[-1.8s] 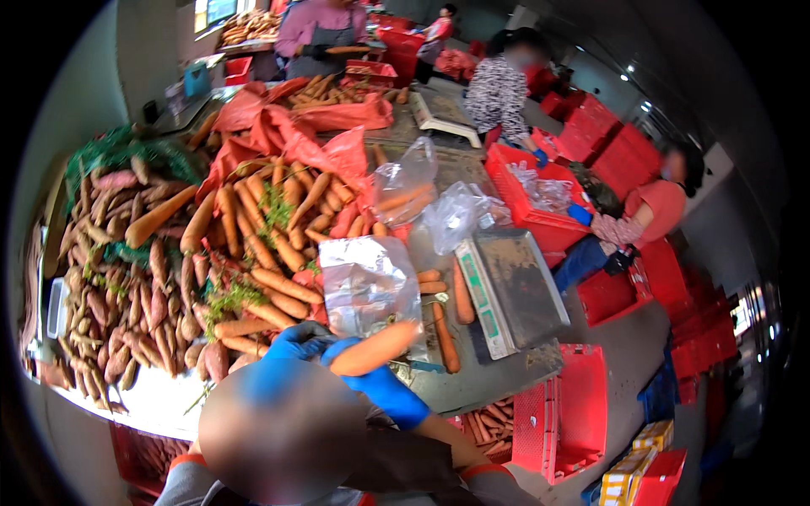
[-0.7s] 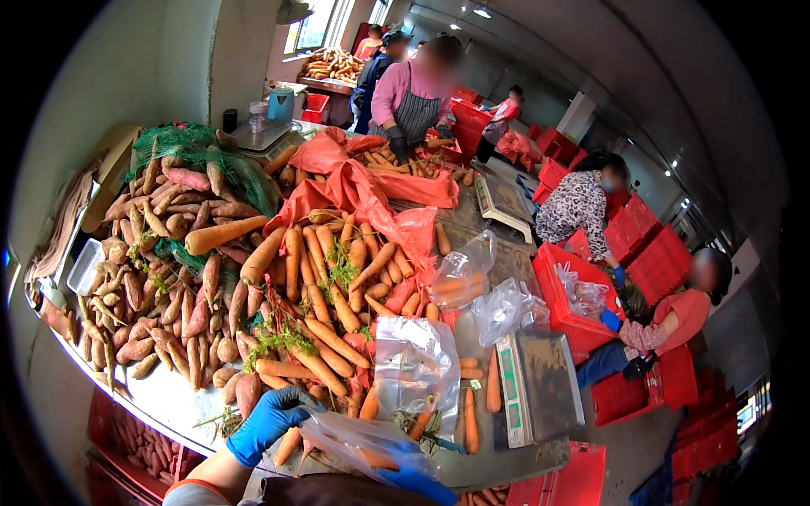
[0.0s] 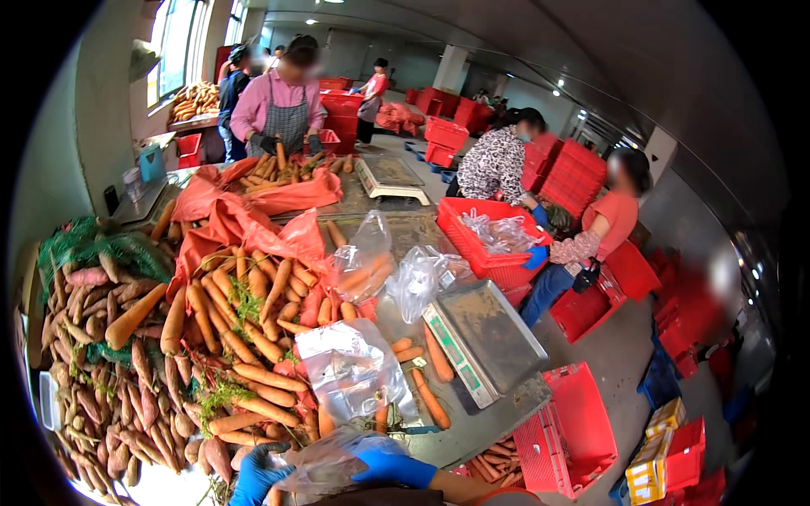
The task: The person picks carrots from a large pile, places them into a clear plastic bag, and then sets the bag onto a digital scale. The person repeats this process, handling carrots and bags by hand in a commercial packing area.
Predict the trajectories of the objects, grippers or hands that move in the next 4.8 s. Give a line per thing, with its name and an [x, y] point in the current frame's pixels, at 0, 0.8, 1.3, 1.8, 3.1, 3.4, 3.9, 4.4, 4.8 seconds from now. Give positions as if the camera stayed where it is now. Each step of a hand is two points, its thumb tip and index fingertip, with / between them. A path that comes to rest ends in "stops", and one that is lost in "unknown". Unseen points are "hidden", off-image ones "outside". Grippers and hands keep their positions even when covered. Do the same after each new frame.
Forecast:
clear plastic bag: [332, 463] [316, 476] [325, 471] [329, 472] [354, 477] stops
thick orange carrot: [346, 467] [332, 465] [320, 464] [319, 465] [345, 466] stops
long orange carrot: [202, 316] [202, 316] [202, 316] [202, 316] [284, 354] [367, 422] [374, 406] [393, 403] [393, 392]
left hand: [283, 466]/[278, 452] [285, 456]/[288, 447] [284, 394]/[277, 369] [249, 346]/[238, 337] [287, 383]/[287, 365] [356, 420]/[356, 413] [360, 392]/[361, 390] [387, 391]/[393, 363] [364, 375]/[373, 354]
right hand: [349, 474]/[337, 449] [365, 476]/[360, 456] [365, 473]/[363, 451] [370, 476]/[370, 458] [375, 414]/[367, 387] [365, 432]/[366, 411] [382, 425]/[385, 407] [398, 425]/[388, 412] [414, 421]/[426, 383]

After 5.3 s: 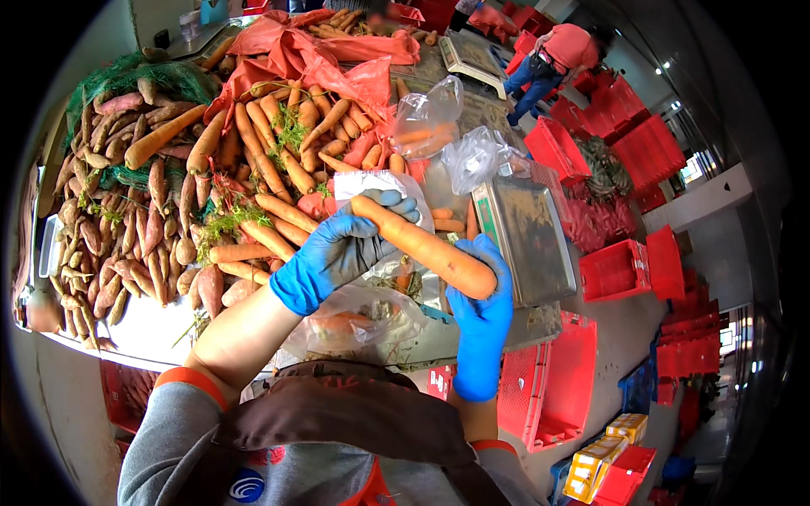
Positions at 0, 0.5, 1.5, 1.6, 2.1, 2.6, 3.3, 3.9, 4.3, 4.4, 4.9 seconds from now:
clear plastic bag: [358, 325] [358, 325] [358, 325] [358, 325] [358, 325] [303, 304] [350, 298] [556, 220] [556, 230] stops
thick orange carrot: [344, 321] [344, 321] [344, 321] [344, 321] [344, 321] [320, 315] [354, 319] [554, 233] [545, 242] stops
long orange carrot: [424, 247] [409, 250] [407, 257] [397, 259] [451, 286] [343, 301] [350, 299] [552, 212] [528, 232] stops
left hand: [372, 230]/[393, 197] [366, 240]/[381, 209] [383, 253]/[401, 217] [385, 265]/[404, 235] [295, 331]/[292, 263] [261, 295]/[264, 280] [268, 286]/[275, 273] [280, 304]/[292, 297] [287, 306]/[298, 302] stops
right hand: [446, 285]/[476, 248] [440, 284]/[460, 254] [429, 285]/[455, 256] [419, 280]/[425, 270] [403, 307]/[398, 289] [368, 313]/[373, 286] [482, 283]/[457, 269] [655, 227]/[644, 203] [596, 302]/[590, 288] [580, 321]/[572, 310] [586, 260]/[587, 259]

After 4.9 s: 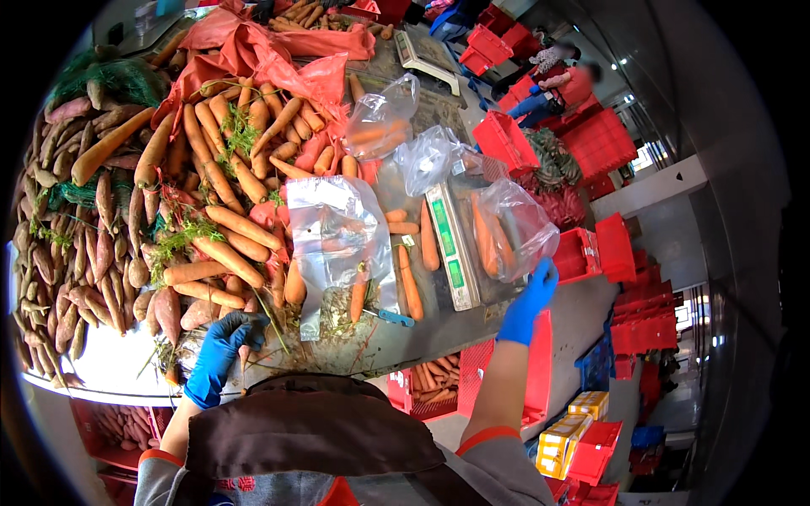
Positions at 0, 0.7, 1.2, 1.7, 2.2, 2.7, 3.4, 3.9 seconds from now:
clear plastic bag: [513, 230] [515, 226] [514, 246] stops
slender orange carrot: [410, 283] [410, 283] [410, 283] [410, 283] [398, 297] [339, 326] [505, 251] [477, 246]
left hand: [253, 327]/[264, 322] [246, 331]/[256, 326] [255, 333]/[263, 328] [259, 337]/[267, 331] [305, 334]/[313, 318] [329, 278]/[348, 281] [276, 311]/[291, 310] [264, 321]/[278, 319]
right hand: [544, 261]/[545, 258] [509, 223]/[510, 221] [494, 258]/[502, 260] [453, 265]/[459, 260] [414, 314]/[388, 317] [366, 348]/[371, 326] [493, 259]/[498, 244] [468, 265]/[489, 249]

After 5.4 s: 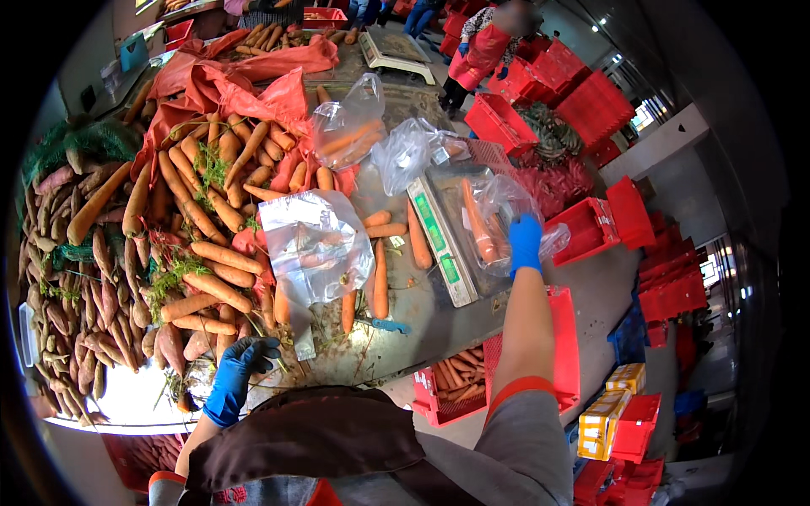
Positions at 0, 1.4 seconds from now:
thick orange carrot: [499, 233] [363, 259]
left hand: [257, 345]/[271, 345] [241, 305]/[245, 292]
right hand: [504, 220]/[510, 219] [383, 294]/[384, 280]

